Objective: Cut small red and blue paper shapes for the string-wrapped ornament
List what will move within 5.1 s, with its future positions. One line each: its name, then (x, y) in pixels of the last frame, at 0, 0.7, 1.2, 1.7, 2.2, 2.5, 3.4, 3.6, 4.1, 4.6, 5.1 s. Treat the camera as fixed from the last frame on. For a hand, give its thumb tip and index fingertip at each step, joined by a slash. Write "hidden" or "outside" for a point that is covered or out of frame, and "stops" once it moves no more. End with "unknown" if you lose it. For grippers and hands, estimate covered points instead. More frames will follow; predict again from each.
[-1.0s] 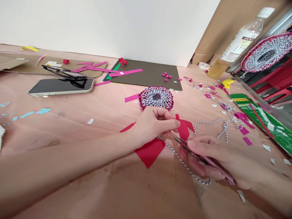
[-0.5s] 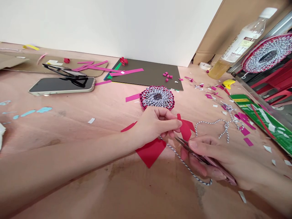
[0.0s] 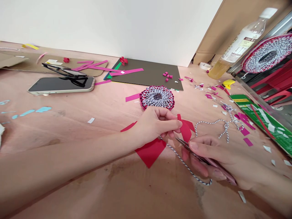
pink-handled thread snips: (204, 159) (204, 158) (204, 159) (204, 160) (203, 157) (203, 158) (209, 155) (210, 155) (211, 160) (211, 162) (210, 164)
small red paper cutout: (184, 130) (184, 130) (184, 130) (185, 131) (186, 133) (186, 134) (186, 141) (188, 142) (186, 147) (185, 160) (185, 165)
left hand: (183, 124)/(177, 128) (183, 124)/(178, 128) (184, 125)/(178, 129) (184, 125)/(178, 128) (185, 126)/(178, 129) (186, 129)/(177, 130) (187, 127)/(179, 132) (189, 128)/(178, 133) (188, 130)/(181, 140) (191, 139)/(181, 150) (193, 143)/(179, 152)
right hand: (186, 145)/(191, 164) (187, 141)/(185, 162) (187, 143)/(190, 164) (185, 147)/(190, 165) (188, 142)/(196, 166) (187, 146)/(188, 163) (192, 141)/(202, 163) (191, 138)/(203, 163) (189, 149)/(204, 171) (190, 151)/(203, 171) (188, 154)/(203, 171)

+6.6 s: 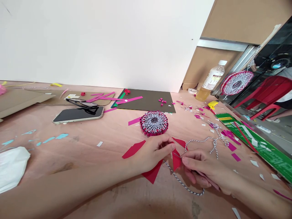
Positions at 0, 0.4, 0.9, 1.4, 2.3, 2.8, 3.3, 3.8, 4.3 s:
pink-handled thread snips: (198, 172) (199, 173) (199, 173) (198, 173) (194, 163) (190, 158) stops
small red paper cutout: (176, 159) (176, 159) (176, 159) (175, 158) (181, 148) (178, 145) stops
left hand: (177, 145)/(174, 152) (177, 146)/(174, 154) (176, 144)/(173, 152) (175, 143)/(172, 151) (181, 155)/(177, 151) (179, 154)/(180, 154) (181, 154)/(180, 154) (179, 151)/(179, 154) (180, 152)/(179, 151)
right hand: (179, 158)/(188, 178) (180, 158)/(188, 179) (179, 159)/(190, 179) (179, 159)/(183, 176) (181, 159)/(183, 170) (180, 158)/(174, 157) (181, 157)/(174, 157) (178, 157)/(175, 158) (179, 157)/(179, 163)

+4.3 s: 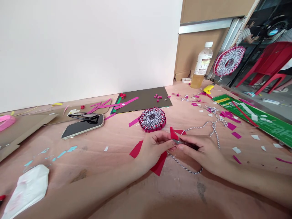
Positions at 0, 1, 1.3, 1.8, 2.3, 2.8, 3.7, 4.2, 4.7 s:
right hand: (177, 146)/(179, 152) (178, 146)/(182, 152) (179, 145)/(182, 153) (177, 144)/(176, 146) (179, 144)/(176, 146) (178, 144)/(176, 147) (178, 144)/(179, 150) (177, 145)/(174, 147) (179, 144)/(178, 152)

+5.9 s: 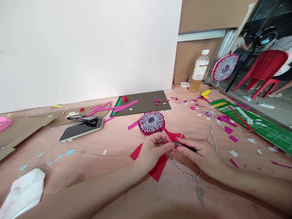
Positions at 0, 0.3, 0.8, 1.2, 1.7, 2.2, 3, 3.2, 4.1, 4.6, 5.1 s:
right hand: (177, 147)/(176, 155) (176, 147)/(175, 150) (176, 149)/(170, 149) (176, 149)/(169, 148) (176, 149)/(173, 153) (176, 149)/(172, 154) (176, 148)/(172, 152) (176, 149)/(174, 154) (176, 150)/(171, 152) stops

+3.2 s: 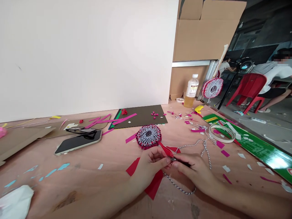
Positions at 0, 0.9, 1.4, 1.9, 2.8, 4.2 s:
left hand: (173, 160)/(170, 161) (174, 162)/(171, 160) (173, 162)/(171, 161) (173, 160)/(170, 159) (165, 150)/(167, 151) (164, 152)/(169, 155)
right hand: (172, 163)/(170, 169) (172, 164)/(168, 167) (172, 165)/(168, 166) (172, 165)/(168, 166) (172, 164)/(171, 168) (171, 166)/(178, 174)

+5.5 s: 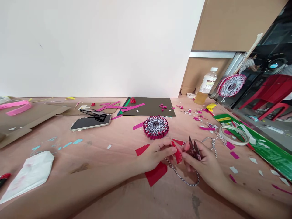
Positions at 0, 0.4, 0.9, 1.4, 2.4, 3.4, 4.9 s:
pink-handled thread snips: (195, 152) (196, 152) (194, 149) (191, 152) (186, 153) (186, 151) (185, 150)
small red paper cutout: (177, 155) (177, 154) (176, 152) (175, 141) stops
left hand: (179, 148)/(179, 154) (179, 150)/(179, 148) (179, 149)/(177, 143) (177, 146)/(176, 145) (179, 148)/(173, 148) (178, 148)/(174, 146) (177, 145)/(172, 145)
right hand: (181, 151)/(186, 151) (180, 154)/(185, 152) (178, 148)/(183, 148) (189, 141)/(183, 149) (182, 143)/(185, 159) (183, 142)/(188, 158) (183, 141)/(188, 159)

